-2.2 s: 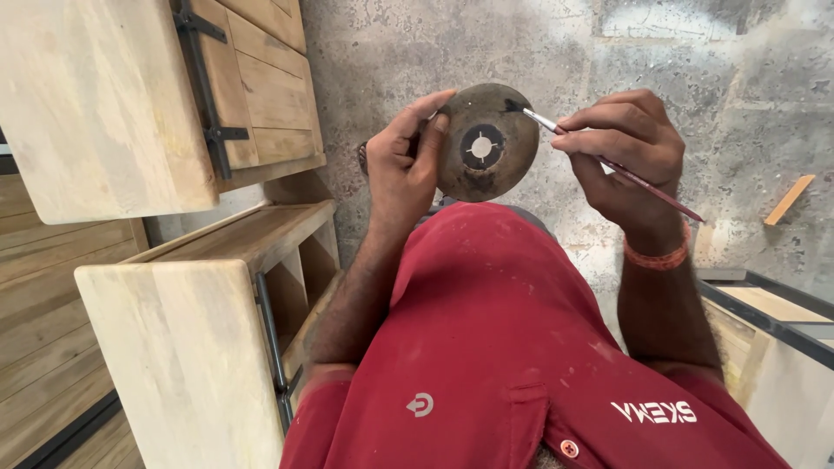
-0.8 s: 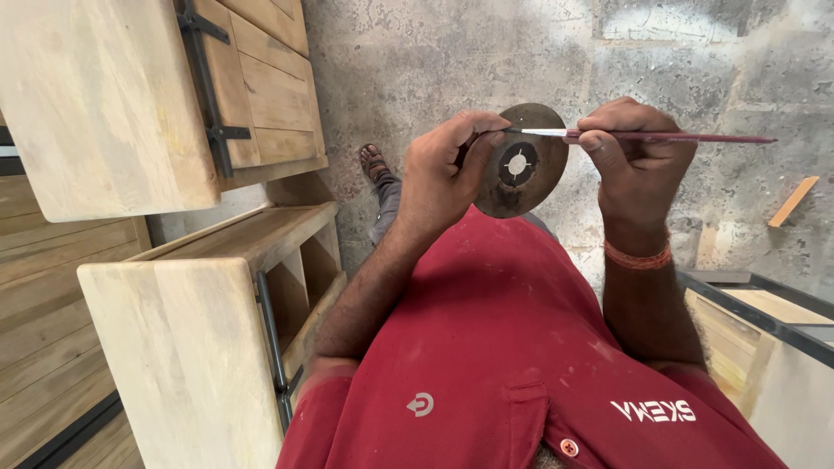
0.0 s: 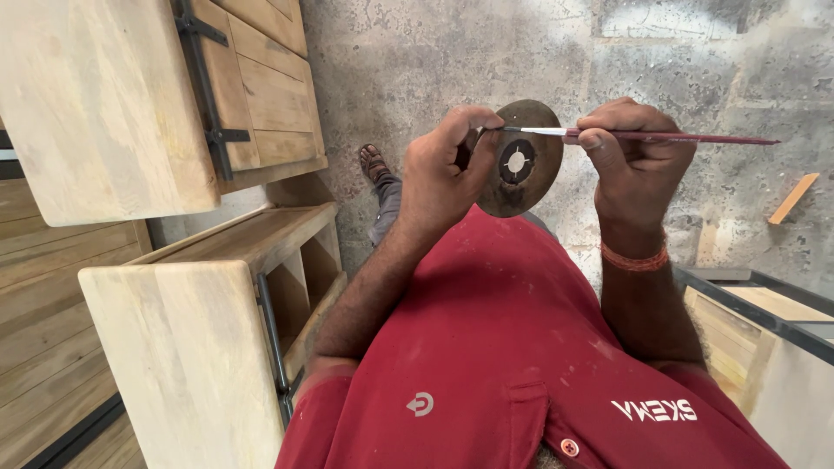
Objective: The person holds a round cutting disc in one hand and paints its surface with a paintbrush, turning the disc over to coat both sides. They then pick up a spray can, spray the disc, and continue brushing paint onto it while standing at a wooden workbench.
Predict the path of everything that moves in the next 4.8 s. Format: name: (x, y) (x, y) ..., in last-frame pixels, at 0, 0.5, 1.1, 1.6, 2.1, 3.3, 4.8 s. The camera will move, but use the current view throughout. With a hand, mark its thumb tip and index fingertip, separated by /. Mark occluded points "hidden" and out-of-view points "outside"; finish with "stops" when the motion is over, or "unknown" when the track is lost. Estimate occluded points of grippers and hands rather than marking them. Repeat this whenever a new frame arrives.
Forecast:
round sanding disc: (517, 160) (521, 168) (521, 169) (519, 166) (509, 152) (514, 153) (528, 142)
thin red-handled paintbrush: (639, 135) (638, 137) (633, 152) (630, 160) (649, 156) (608, 156) (635, 143)
left hand: (497, 131)/(492, 119) (494, 135)/(493, 122) (493, 135)/(491, 125) (490, 133)/(494, 127) (469, 127)/(456, 76) (474, 129)/(465, 138) (487, 160)/(487, 149)
right hand: (583, 129)/(591, 129) (580, 128)/(587, 133) (573, 147)/(585, 137) (562, 154)/(575, 143) (588, 131)/(599, 136) (568, 134)/(566, 144) (586, 114)/(580, 126)

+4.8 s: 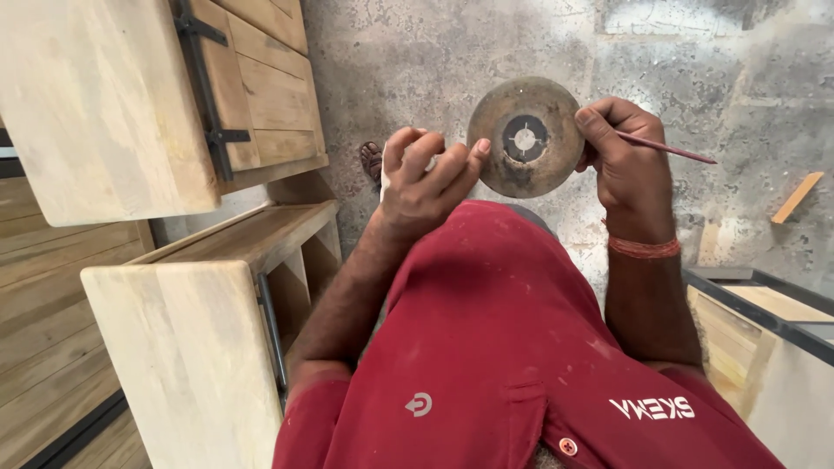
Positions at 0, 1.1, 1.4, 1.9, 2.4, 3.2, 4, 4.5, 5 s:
round sanding disc: (525, 137) (526, 114) (473, 114) (267, 117) (103, 178) (89, 117) (78, 223) (92, 214) (239, 87)
thin red-handled paintbrush: (632, 138) (632, 114) (571, 107) (381, 96) (283, 99) (118, 105) outside outside (448, 32)
white and red spray can: hidden hidden hidden hidden hidden outside outside outside (377, 97)
left hand: (484, 155)/(484, 144) (402, 140)/(423, 124) (375, 138)/(404, 119) (258, 166)/(261, 158) (126, 223)/(124, 207) (139, 167)/(140, 147) (96, 253)/(98, 242) (98, 245)/(98, 226) (212, 111)/(227, 93)
right hand: (583, 109)/(577, 121) (583, 86)/(579, 99) (528, 81)/(527, 98) (356, 79)/(352, 67) (110, 193)/(103, 185) (90, 100)/(96, 93) outside outside (413, 24)/outside

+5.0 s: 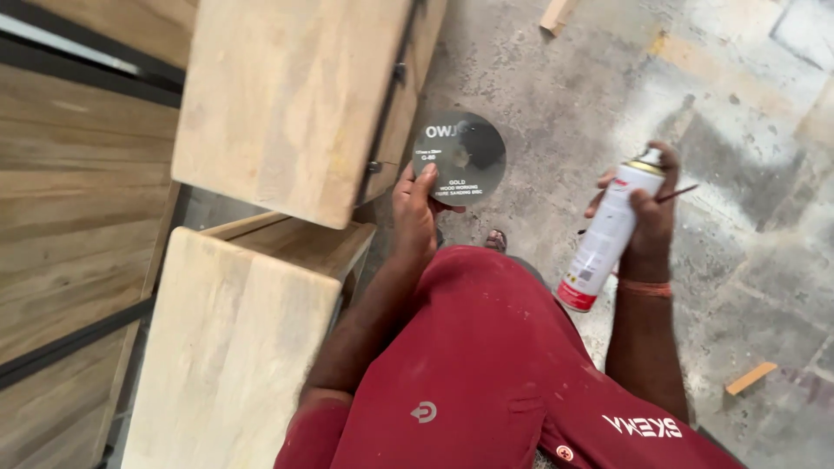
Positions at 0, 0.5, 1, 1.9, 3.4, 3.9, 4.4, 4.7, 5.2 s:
round sanding disc: (460, 158) (674, 218) (741, 241) (728, 243) (486, 249) (365, 275) (355, 264) (387, 234) (491, 240)
thin red-handled paintbrush: (655, 201) hidden hidden hidden hidden hidden hidden (536, 93) (611, 235)
white and red spray can: (609, 232) (776, 307) (832, 338) (826, 332) (637, 199) (455, 166) (328, 142) (328, 142) hidden
left hand: (430, 167)/(442, 155) (645, 217)/(653, 217) (720, 245)/(722, 238) (706, 247)/(708, 237) (470, 269)/(470, 256) (356, 301)/(358, 286) (343, 289)/(348, 274) (366, 257)/(369, 242) (466, 249)/(466, 237)
right hand: (637, 186)/(654, 153) (757, 273)/(777, 230) (776, 287)/outside (765, 282)/(829, 269) (576, 173)/(627, 129) unknown

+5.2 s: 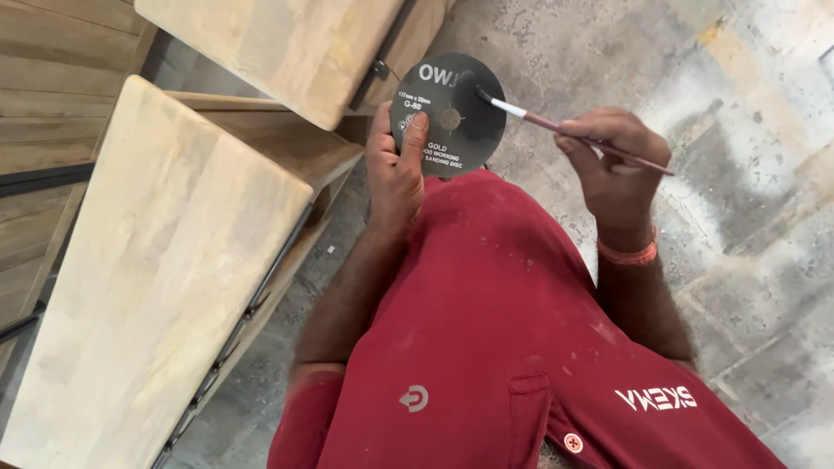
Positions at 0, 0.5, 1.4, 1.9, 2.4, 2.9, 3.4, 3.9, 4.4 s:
round sanding disc: (448, 117) (505, 204) (525, 237) (453, 233) (324, 155) (326, 50) (331, 55) stops
thin red-handled paintbrush: (573, 134) (637, 221) (664, 253) (637, 190) (524, 153) (480, 123) (458, 97) (450, 93) (448, 93)
left hand: (419, 117)/(423, 107) (478, 207)/(480, 196) (499, 240)/(501, 229) (427, 245)/(422, 229) (291, 153)/(292, 140) (302, 34)/(302, 25) (304, 43)/(293, 21) (303, 46)/(294, 26) (303, 45)/(294, 27)
right hand: (569, 135)/(576, 128) (609, 219)/(624, 214) (616, 248)/(627, 244) (605, 189)/(614, 188) (514, 143)/(515, 147) (470, 113)/(471, 113) (444, 83)/(449, 84) (436, 77)/(437, 76) (432, 78)/(434, 77)

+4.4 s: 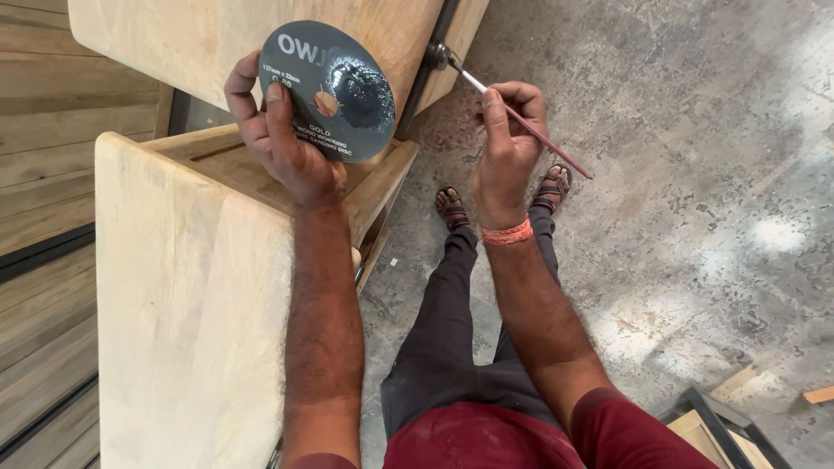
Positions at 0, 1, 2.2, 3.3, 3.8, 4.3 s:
thin red-handled paintbrush: (517, 117) (512, 124) (512, 129) stops
right hand: (491, 95)/(494, 92) (480, 99)/(485, 97) stops

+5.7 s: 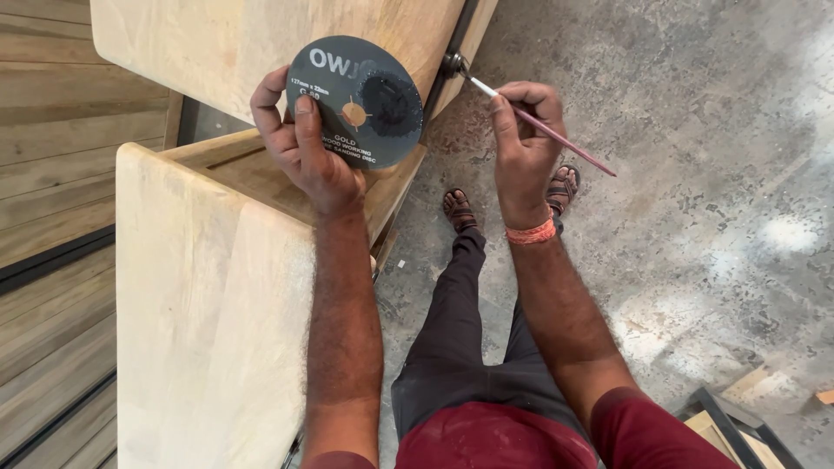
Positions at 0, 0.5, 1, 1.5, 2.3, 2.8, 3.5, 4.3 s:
round sanding disc: (354, 107) (354, 107) (352, 107) (353, 108) (354, 111) (352, 110) (409, 128) (570, 165)
thin red-handled paintbrush: (537, 124) (537, 126) (538, 126) (536, 124) (535, 126) (537, 128) (599, 197) (754, 245)
left hand: (301, 101)/(282, 73) (302, 102)/(282, 73) (299, 103)/(280, 74) (301, 104)/(281, 74) (301, 105)/(281, 75) (299, 105)/(281, 76) (360, 112)/(346, 87) (525, 140)/(516, 111)
right hand: (498, 99)/(507, 98) (498, 101)/(506, 100) (498, 103)/(508, 100) (497, 100)/(505, 99) (499, 102)/(508, 100) (499, 104)/(508, 103) (548, 162)/(566, 160) (670, 226)/(693, 219)

